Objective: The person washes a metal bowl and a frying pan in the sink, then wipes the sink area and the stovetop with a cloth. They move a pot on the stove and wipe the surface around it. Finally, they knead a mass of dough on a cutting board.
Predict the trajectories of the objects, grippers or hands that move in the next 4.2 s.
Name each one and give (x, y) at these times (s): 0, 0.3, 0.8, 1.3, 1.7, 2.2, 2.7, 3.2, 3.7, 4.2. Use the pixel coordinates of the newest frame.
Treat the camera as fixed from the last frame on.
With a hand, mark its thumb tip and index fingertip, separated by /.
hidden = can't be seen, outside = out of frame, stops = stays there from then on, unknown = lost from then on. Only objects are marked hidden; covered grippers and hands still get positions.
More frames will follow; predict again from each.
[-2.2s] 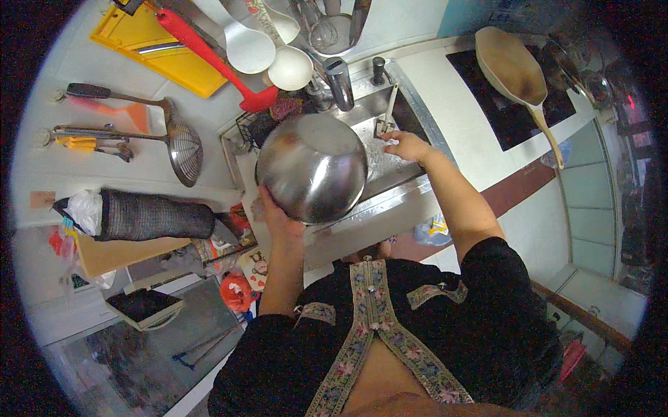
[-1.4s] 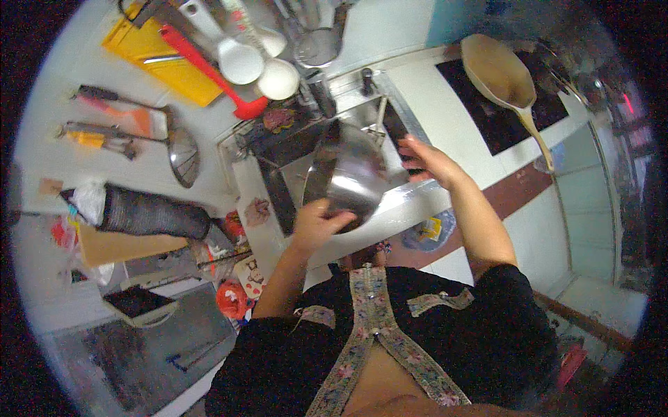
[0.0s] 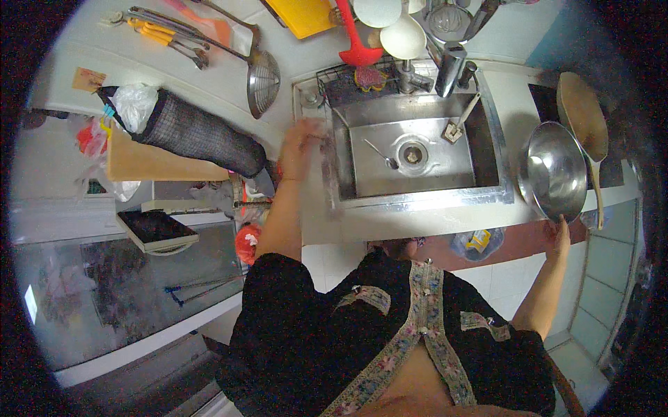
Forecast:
large steel bowl: (553, 172) (560, 176) (560, 176) (560, 176) (560, 176) (556, 173) (500, 150) (371, 174) (327, 186) (321, 181)
pink dishcloth: (313, 132) (335, 135) (341, 188) (341, 212) (449, 195) (478, 188) (504, 181) (527, 175) (478, 83) (482, 94)
left hand: (316, 134)/(318, 128) (344, 156)/(342, 138) (348, 205)/(347, 180) (306, 197)/(308, 192) (397, 186)/(402, 180) (534, 165)/(515, 151) (446, 160)/(445, 154) (336, 221)/(333, 212) (308, 240)/(303, 234) (302, 231)/(301, 227)
right hand: (563, 215)/(559, 214) (539, 245)/(538, 242) (411, 196)/(416, 185) (341, 224)/(332, 209) (450, 209)/(456, 188) (473, 201)/(476, 186) (499, 203)/(501, 190) (519, 180)/(535, 174) (480, 84)/(483, 77) (490, 93)/(486, 86)

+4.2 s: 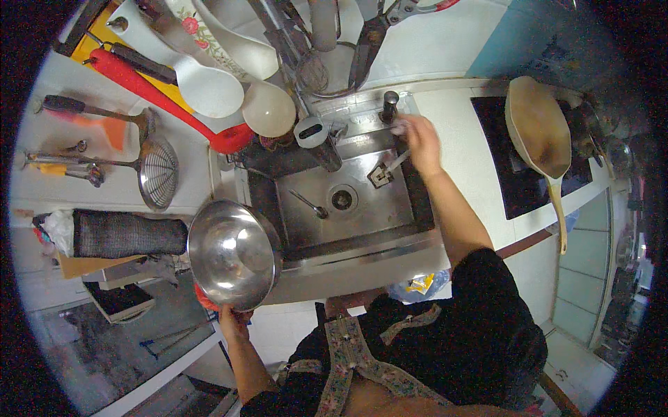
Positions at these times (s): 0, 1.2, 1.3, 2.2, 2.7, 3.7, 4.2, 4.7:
pink dishcloth: (400, 128) (363, 116) (363, 118) (435, 190) (387, 219) (358, 179) (347, 171) (377, 179)
left hand: (230, 301)/(230, 295) (264, 304)/(273, 298) (270, 303)/(277, 297) (334, 272)/(339, 269) (377, 230)/(378, 213) (317, 239)/(316, 229) (324, 198)/(324, 190) (375, 156)/(377, 164)
right hand: (409, 125)/(404, 117) (367, 137)/(362, 122) (369, 138)/(363, 125) (443, 208)/(438, 192) (398, 208)/(389, 201) (355, 151)/(356, 170) (345, 145)/(344, 158) (375, 168)/(367, 168)

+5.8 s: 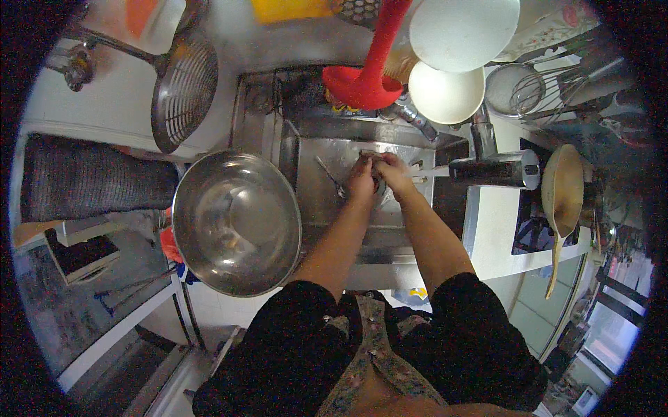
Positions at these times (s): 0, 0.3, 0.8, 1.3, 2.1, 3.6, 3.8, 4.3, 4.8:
pink dishcloth: (375, 167) (384, 176) (385, 195) (398, 203) (383, 184) (393, 205) (401, 226) (422, 190) (440, 153)
small metal spoon: (331, 178) (331, 178) (340, 187) (335, 185) (377, 192) hidden hidden hidden hidden
white-handled dish brush: (426, 173) (426, 173) (426, 173) (426, 173) (426, 173) (426, 173) (426, 173) (440, 172) (456, 147)
left hand: (367, 159)/(367, 158) (379, 167)/(380, 162) (330, 172)/(326, 170) (330, 192)/(323, 187) (380, 197)/(377, 202) (390, 162)/(392, 169) (393, 160)/(389, 161) (381, 163)/(378, 158) (386, 167)/(384, 161)
right hand: (375, 157)/(375, 154) (382, 151)/(375, 153) (388, 179)/(382, 178) (406, 193)/(399, 186) (382, 178)/(384, 169) (390, 190)/(386, 194) (396, 208)/(392, 212) (420, 177)/(419, 175) (432, 149)/(442, 143)

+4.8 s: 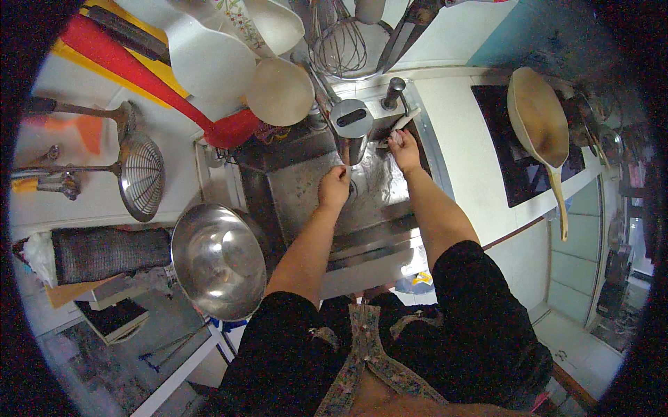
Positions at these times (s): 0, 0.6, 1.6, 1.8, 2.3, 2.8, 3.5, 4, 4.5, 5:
pink dishcloth: (396, 139) (388, 139) (391, 141) (377, 160) (340, 171) (338, 166) (359, 132) (363, 188) (373, 191) (370, 192)
small metal spoon: hidden (351, 189) (353, 182) (348, 189) (325, 198) (290, 213) (266, 212) hidden hidden hidden
left hand: (344, 173)/(341, 168) (342, 177)/(339, 174) (345, 177)/(346, 171) (346, 176)/(343, 172) (316, 183)/(316, 176) (287, 198)/(287, 187) (254, 194)/(254, 180) unknown
right hand: (385, 138)/(393, 128) (384, 142)/(386, 134) (388, 140)/(389, 131) (375, 157)/(374, 156) (329, 155)/(326, 160) (331, 145)/(332, 152) (355, 130)/(359, 127) (362, 178)/(368, 189) (369, 183)/(373, 191) (365, 182)/(368, 192)

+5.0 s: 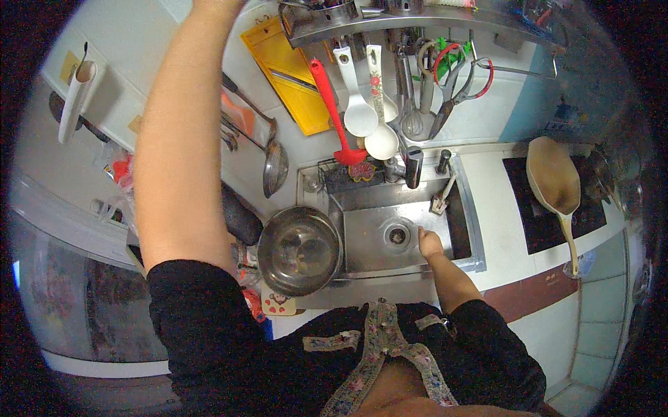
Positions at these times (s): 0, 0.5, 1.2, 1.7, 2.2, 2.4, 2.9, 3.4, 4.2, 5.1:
large steel bowl: (299, 250) (299, 250) (299, 250) (299, 250) (299, 250) (299, 250) (299, 250) (299, 250) (299, 250) (267, 332)
pink dishcloth: (422, 236) (428, 225) (440, 243) (490, 235) (504, 245) (503, 247) (487, 184) (470, 188) (425, 275) (312, 252)
left hand: outside (379, 136)/(379, 123) (432, 234)/(429, 228) (479, 231)/(482, 225) (433, 278)/(437, 262) (413, 278)/(415, 262) (413, 283)/(413, 270) (414, 284)/(412, 272) (292, 301)/(299, 294) (269, 372)/(259, 362)
right hand: (419, 226)/(420, 237) (440, 211)/(429, 215) (447, 257)/(451, 241) (499, 241)/(506, 238) (493, 253)/(514, 240) (486, 250)/(508, 235) (480, 179)/(486, 172) (461, 198)/(460, 182) (411, 277)/(416, 262) (318, 268)/(312, 245)

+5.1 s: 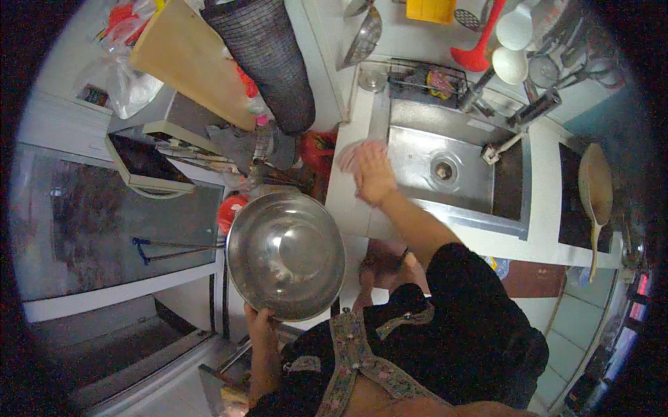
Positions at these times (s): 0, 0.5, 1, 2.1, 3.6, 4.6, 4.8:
large steel bowl: (286, 255) (314, 200) (363, 156) stops
pink dishcloth: (360, 158) (372, 161) (505, 234) (537, 243) stops
round sink strainer: (444, 170) (444, 170) (444, 170) (444, 174) (505, 268) (449, 172) (453, 168)
left hand: (271, 308)/(259, 293) (282, 262)/(272, 242) (328, 203)/(315, 188) (420, 218)/(424, 201) (418, 210)/(420, 194) (418, 219)/(420, 202) (415, 220)/(417, 202)
right hand: (358, 180)/(359, 150) (359, 184)/(358, 162) (502, 250)/(507, 232) (449, 190)/(447, 185) (503, 280)/(496, 282) (449, 188)/(450, 176) (520, 203)/(528, 195)

